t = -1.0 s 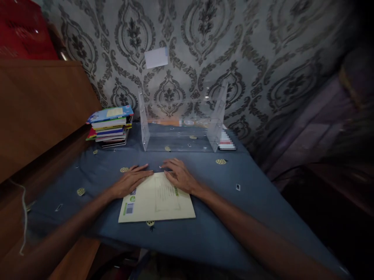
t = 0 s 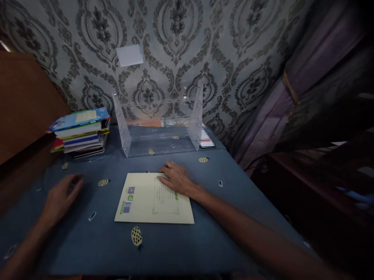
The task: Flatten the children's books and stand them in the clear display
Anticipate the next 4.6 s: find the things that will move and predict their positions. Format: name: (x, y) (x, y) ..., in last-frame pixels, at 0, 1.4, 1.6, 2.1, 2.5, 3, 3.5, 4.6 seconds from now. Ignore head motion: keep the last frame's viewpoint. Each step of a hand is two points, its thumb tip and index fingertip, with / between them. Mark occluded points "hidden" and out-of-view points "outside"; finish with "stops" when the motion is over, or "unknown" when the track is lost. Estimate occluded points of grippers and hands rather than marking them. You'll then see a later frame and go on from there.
cream and green children's book: (155, 197) (156, 187) stops
left hand: (83, 183)/(86, 182) (136, 173)/(140, 168) (138, 170)/(142, 166) (141, 167)/(143, 162) (142, 167)/(145, 162) (155, 164)/(160, 159) (160, 164)/(169, 158) (167, 168)/(176, 162)
right hand: (159, 177)/(159, 174) (174, 186)/(175, 188) (175, 181)/(174, 184) (174, 172)/(173, 174) (171, 167)/(167, 162) (172, 167)/(168, 160) (172, 166)/(167, 158) (172, 160)/(165, 155)

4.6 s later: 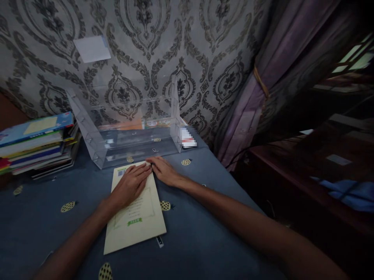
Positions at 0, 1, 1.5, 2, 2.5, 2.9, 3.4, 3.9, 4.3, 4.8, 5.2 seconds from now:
left hand: (145, 178)/(155, 170) (151, 207)/(163, 195) (156, 236)/(165, 206) (157, 242)/(165, 206) (157, 241)/(165, 205) (152, 222)/(156, 196) (122, 183)/(121, 173) (147, 175)/(147, 165) (148, 176)/(152, 165) (153, 197)/(159, 182) (156, 240)/(166, 214)
right hand: (153, 166)/(144, 161) (149, 169)/(144, 161) (150, 172)/(143, 164) (154, 180)/(146, 173) (158, 193)/(148, 188) (158, 195)/(150, 189) (158, 195)/(148, 190) (158, 195)/(148, 188) (158, 196)/(150, 190) (162, 187)/(153, 184) (164, 186)/(155, 183)

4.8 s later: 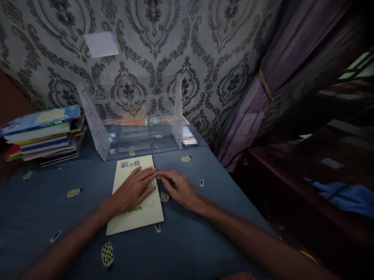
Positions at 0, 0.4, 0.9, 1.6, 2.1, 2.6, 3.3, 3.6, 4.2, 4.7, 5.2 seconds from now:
cream and green children's book: (134, 191) (135, 188) (131, 192) (130, 192) (130, 190) (129, 191) (134, 186) (135, 191) (133, 207) (132, 250) (109, 223)
left hand: (154, 188)/(159, 174) (155, 225)/(165, 202) (138, 248)/(146, 222) (128, 254)/(134, 230) (128, 252)/(134, 229) (124, 255)/(133, 237) (146, 202)/(154, 190) (150, 162)/(152, 156) (149, 168)/(154, 161) (153, 200)/(162, 187) (121, 164)/(137, 172)
right hand: (163, 179)/(154, 176) (164, 178)/(156, 175) (149, 208)/(136, 206) (114, 192)/(103, 187) (116, 190)/(106, 183) (128, 257)/(113, 228) (162, 209)/(152, 189) (158, 220)/(150, 200) (158, 265)/(147, 221) outside (146, 213)/(146, 204)

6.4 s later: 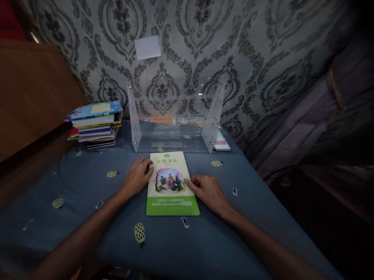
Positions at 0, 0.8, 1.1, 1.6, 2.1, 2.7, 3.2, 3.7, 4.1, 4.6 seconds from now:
left hand: (152, 168)/(153, 166) (154, 165)/(154, 162) (154, 164)/(155, 162) (154, 165)/(155, 159) (154, 165)/(157, 159) (167, 164)/(171, 157) (179, 169)/(187, 163) (184, 185)/(194, 180) (186, 202)/(200, 196) (186, 214)/(201, 210)
right hand: (185, 180)/(194, 191) (184, 170)/(184, 171) (184, 166)/(183, 167) (155, 164)/(147, 156) (173, 161)/(167, 156) (184, 153)/(176, 150) (184, 153)/(176, 149) (183, 154)/(176, 150) stops

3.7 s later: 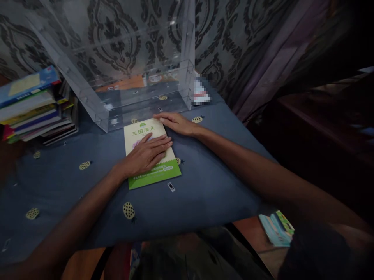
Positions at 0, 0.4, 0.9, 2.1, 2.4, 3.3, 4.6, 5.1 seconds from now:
cream and green children's book: (149, 151) (149, 150) (150, 150) (150, 151) (147, 151) (147, 151) (136, 164) (136, 163)
left hand: (165, 154)/(174, 145) (168, 171)/(182, 160) (170, 182)/(185, 173) (125, 133)/(134, 126) (127, 133)/(135, 128) (127, 134)/(135, 130) (156, 158)/(155, 151) (156, 156)/(152, 154)
right hand: (159, 120)/(150, 118) (159, 120)/(151, 118) (159, 123)/(150, 119) (130, 158)/(122, 156) (132, 183)/(123, 182) (162, 198)/(145, 180) (144, 186)/(140, 195) (175, 121)/(167, 120)

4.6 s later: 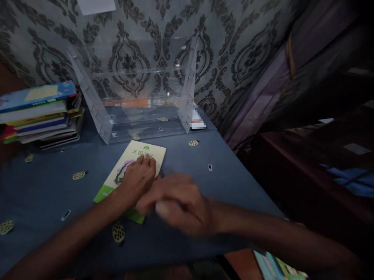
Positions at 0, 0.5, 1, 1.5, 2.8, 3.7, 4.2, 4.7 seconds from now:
cream and green children's book: (133, 178) (133, 178) (134, 177) (126, 177) (126, 176) (127, 177) (128, 170) (126, 170)
left hand: (153, 174)/(153, 167) (153, 173)/(150, 170) (152, 169)/(149, 176) (153, 173)/(149, 171) (154, 170)/(148, 171) (152, 166)/(148, 172) (149, 172)/(151, 175) (148, 172)/(151, 175)
right hand: (148, 201)/(139, 210) (174, 141)/(167, 140) (175, 142)/(169, 139) (173, 146)/(165, 143) (173, 148)/(165, 143) (175, 148)/(166, 143) unknown

